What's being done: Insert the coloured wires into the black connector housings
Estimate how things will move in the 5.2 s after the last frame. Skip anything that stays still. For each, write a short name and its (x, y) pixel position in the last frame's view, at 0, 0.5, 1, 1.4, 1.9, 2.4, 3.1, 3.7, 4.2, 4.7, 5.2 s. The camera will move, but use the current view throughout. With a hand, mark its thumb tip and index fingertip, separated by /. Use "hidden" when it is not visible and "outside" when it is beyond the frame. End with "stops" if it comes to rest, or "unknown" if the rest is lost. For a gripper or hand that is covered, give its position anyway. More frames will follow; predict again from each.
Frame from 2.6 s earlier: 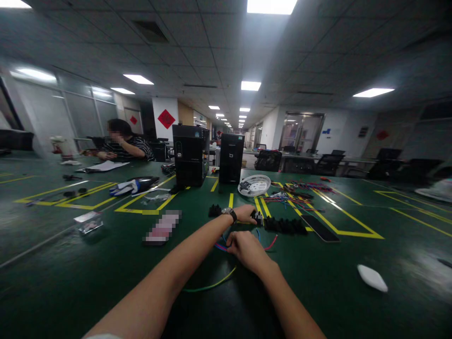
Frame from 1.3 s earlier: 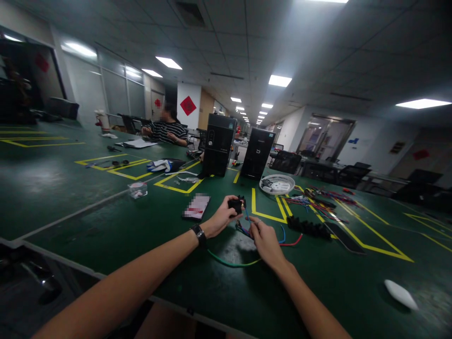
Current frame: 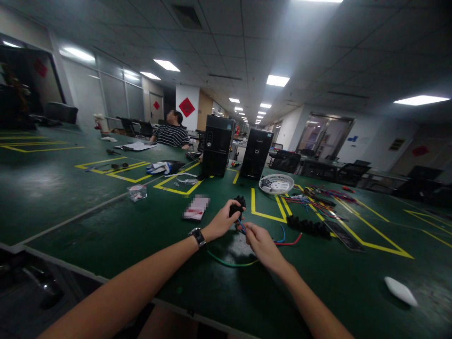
black connector housing: (235, 211) (231, 208) (200, 189) (244, 218) (254, 205) (250, 205) stops
black connector housing: (293, 222) (293, 222) (293, 222) (293, 222) (293, 222) (290, 220) (219, 203) (227, 209) (229, 210) (239, 216) (239, 216)
blue wire: (282, 239) (282, 240) (236, 260) stops
left hand: (242, 212)/(242, 207) (235, 201)/(236, 194) (201, 178)/(206, 179) (238, 200)/(244, 203) (252, 239)/(250, 236) (260, 245)/(265, 244) (216, 193)/(227, 195) (222, 195)/(232, 201) (226, 197)/(235, 200) (237, 203)/(243, 205) (238, 204)/(242, 205)
right hand: (245, 228)/(238, 229) (244, 229)/(237, 232) (234, 243)/(231, 249) (241, 230)/(244, 205) (253, 212)/(252, 200) (298, 228)/(286, 210) (243, 230)/(244, 223) (250, 239)/(253, 236) (255, 218)/(251, 223) unknown

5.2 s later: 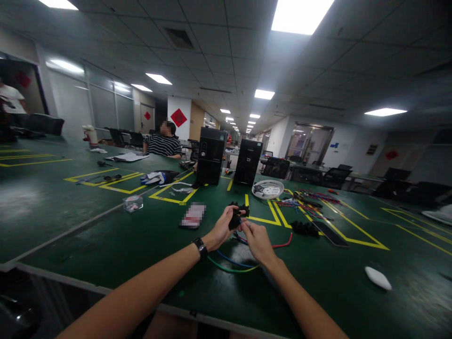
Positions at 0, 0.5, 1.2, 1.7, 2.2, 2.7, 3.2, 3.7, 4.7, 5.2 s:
black connector housing: (234, 219) (234, 220) (231, 214) (231, 215) (237, 217) (242, 220) (254, 214) stops
black connector housing: (297, 227) (297, 227) (297, 227) (297, 227) (297, 227) (297, 227) (283, 219) (266, 210) (224, 213) (250, 245)
red wire: (283, 245) (284, 245) (282, 244) (282, 244) (282, 244) (282, 244) (282, 244) (282, 244) (285, 242) (292, 223)
blue wire: (234, 263) (234, 263) (234, 260) (233, 260) (266, 283) stops
left hand: (233, 208)/(237, 209) (234, 209)/(237, 209) (235, 217)/(237, 208) (231, 206)/(236, 208) unknown
right hand: (242, 223)/(240, 233) (243, 224)/(241, 235) (239, 229)/(236, 234) (238, 229)/(232, 234) (229, 244)/(229, 249) (244, 226)/(242, 211) (276, 216)/(272, 206) (266, 218)/(263, 202) (253, 220)/(254, 222) (258, 219)/(259, 220)

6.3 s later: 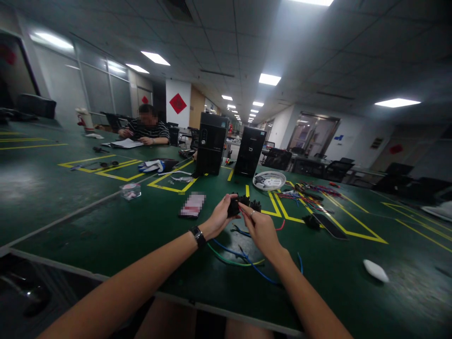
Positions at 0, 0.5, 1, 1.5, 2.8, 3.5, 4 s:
black connector housing: (233, 207) (235, 207) (235, 206) (236, 209) (268, 205) (265, 209) (265, 209)
black connector housing: (311, 221) (311, 221) (311, 221) (311, 221) (311, 221) (300, 213) (229, 203)
red wire: (280, 228) (275, 232) (275, 227) (272, 224) (253, 249) stops
left hand: (229, 195)/(237, 196) (233, 197)/(239, 197) (237, 202)/(239, 199) (236, 200)/(239, 201) (248, 218)/(248, 209) (239, 205)/(242, 203) (228, 194)/(230, 194)
right hand: (244, 215)/(238, 204) (245, 215)/(238, 203) (245, 219)/(237, 207) (244, 215)/(237, 204) (264, 215)/(264, 201) (299, 216)/(298, 210) (236, 210)/(236, 198)

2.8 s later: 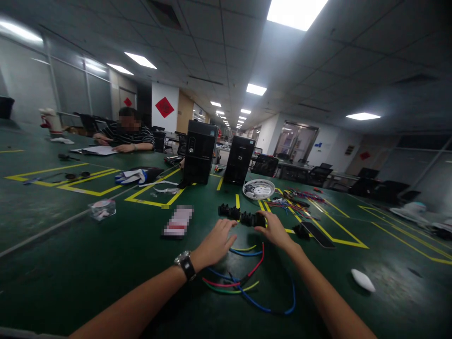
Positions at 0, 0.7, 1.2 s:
black connector housing: (301, 231) (290, 225) (218, 228)
left hand: (239, 237)/(239, 225) (230, 223)/(233, 220) (217, 211)/(220, 210)
right hand: (255, 229)/(255, 214) (289, 227)/(288, 221) (227, 228)/(226, 214)

